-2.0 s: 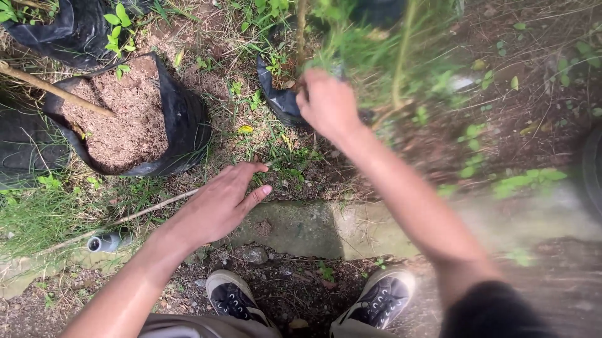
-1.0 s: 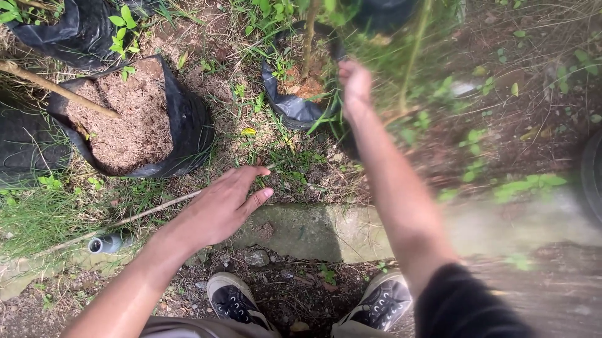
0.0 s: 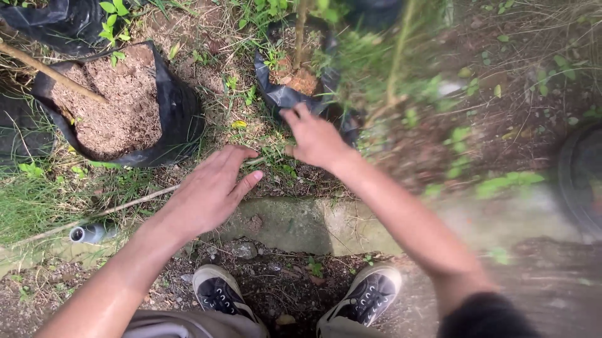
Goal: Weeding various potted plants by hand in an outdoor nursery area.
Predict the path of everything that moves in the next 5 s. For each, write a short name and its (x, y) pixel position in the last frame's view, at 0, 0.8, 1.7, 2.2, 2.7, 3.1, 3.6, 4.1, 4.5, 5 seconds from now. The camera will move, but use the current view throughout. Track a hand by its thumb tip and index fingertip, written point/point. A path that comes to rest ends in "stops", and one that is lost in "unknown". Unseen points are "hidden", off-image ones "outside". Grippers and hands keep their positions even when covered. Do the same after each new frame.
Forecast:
clump of long grass blades: (329, 96) (321, 104) (298, 20) hidden hidden hidden hidden hidden hidden hidden
left hand: (264, 178)/(256, 160) (282, 179)/(280, 159) (279, 179)/(275, 159) (261, 177)/(259, 157) (261, 177)/(264, 158) (264, 175)/(267, 160) (263, 178)/(265, 161) (264, 176)/(266, 159) (263, 177)/(266, 160) (269, 176)/(269, 159)
right hand: (288, 150)/(283, 118) (328, 56)/(323, 72) outside/(380, 2) (296, 93)/(300, 73) (328, 76)/(320, 75) (262, 137)/(253, 134) (332, 80)/(339, 79) (315, 78)/(324, 80) (303, 91)/(299, 92) (271, 65)/(273, 45)

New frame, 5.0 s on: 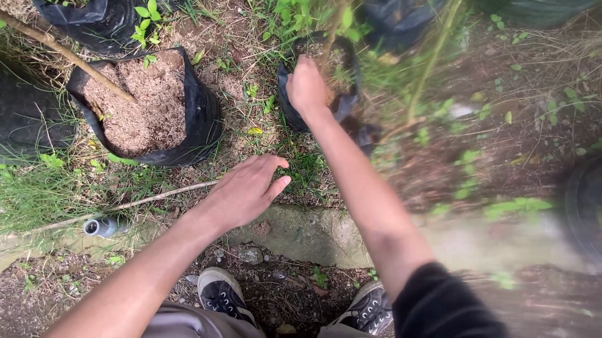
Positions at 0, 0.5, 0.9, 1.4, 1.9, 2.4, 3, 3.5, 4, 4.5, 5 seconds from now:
left hand: (290, 182)/(289, 166) (283, 178)/(286, 165) (282, 181)/(286, 168) (281, 170)/(280, 158) (275, 170)/(276, 159) (277, 172)/(279, 160) (281, 170)/(280, 154) (271, 170)/(272, 159) stops
right hand: (294, 77)/(298, 57) (260, 103)/(257, 107) (287, 74)/(287, 60) (266, 121)/(264, 114) (300, 85)/(302, 79) (297, 77)/(295, 85) (266, 20)/(277, 47) (299, 92)/(292, 82) (302, 80)/(298, 82) (276, 148)/(266, 133) (291, 82)/(294, 86)

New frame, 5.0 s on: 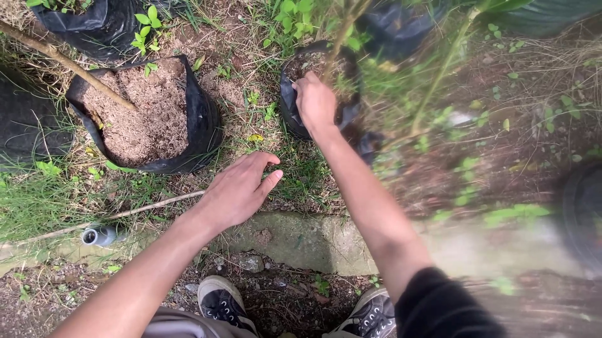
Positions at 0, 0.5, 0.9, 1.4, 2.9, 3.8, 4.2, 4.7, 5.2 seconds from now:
left hand: (279, 174)/(278, 164) (278, 174)/(278, 163) (280, 174)/(279, 165) (278, 175)/(278, 164) (269, 167)/(271, 159) (270, 165)/(272, 161) (272, 168)/(273, 159) (274, 164)/(275, 161) (242, 145)/(239, 137)
right hand: (293, 87)/(296, 91) (277, 133)/(285, 143) (338, 89)/(346, 83) (340, 79)/(346, 93) (341, 97)/(359, 89) (296, 126)/(303, 134) (336, 87)/(343, 84) (320, 86)/(314, 102) (268, 124)/(272, 106)

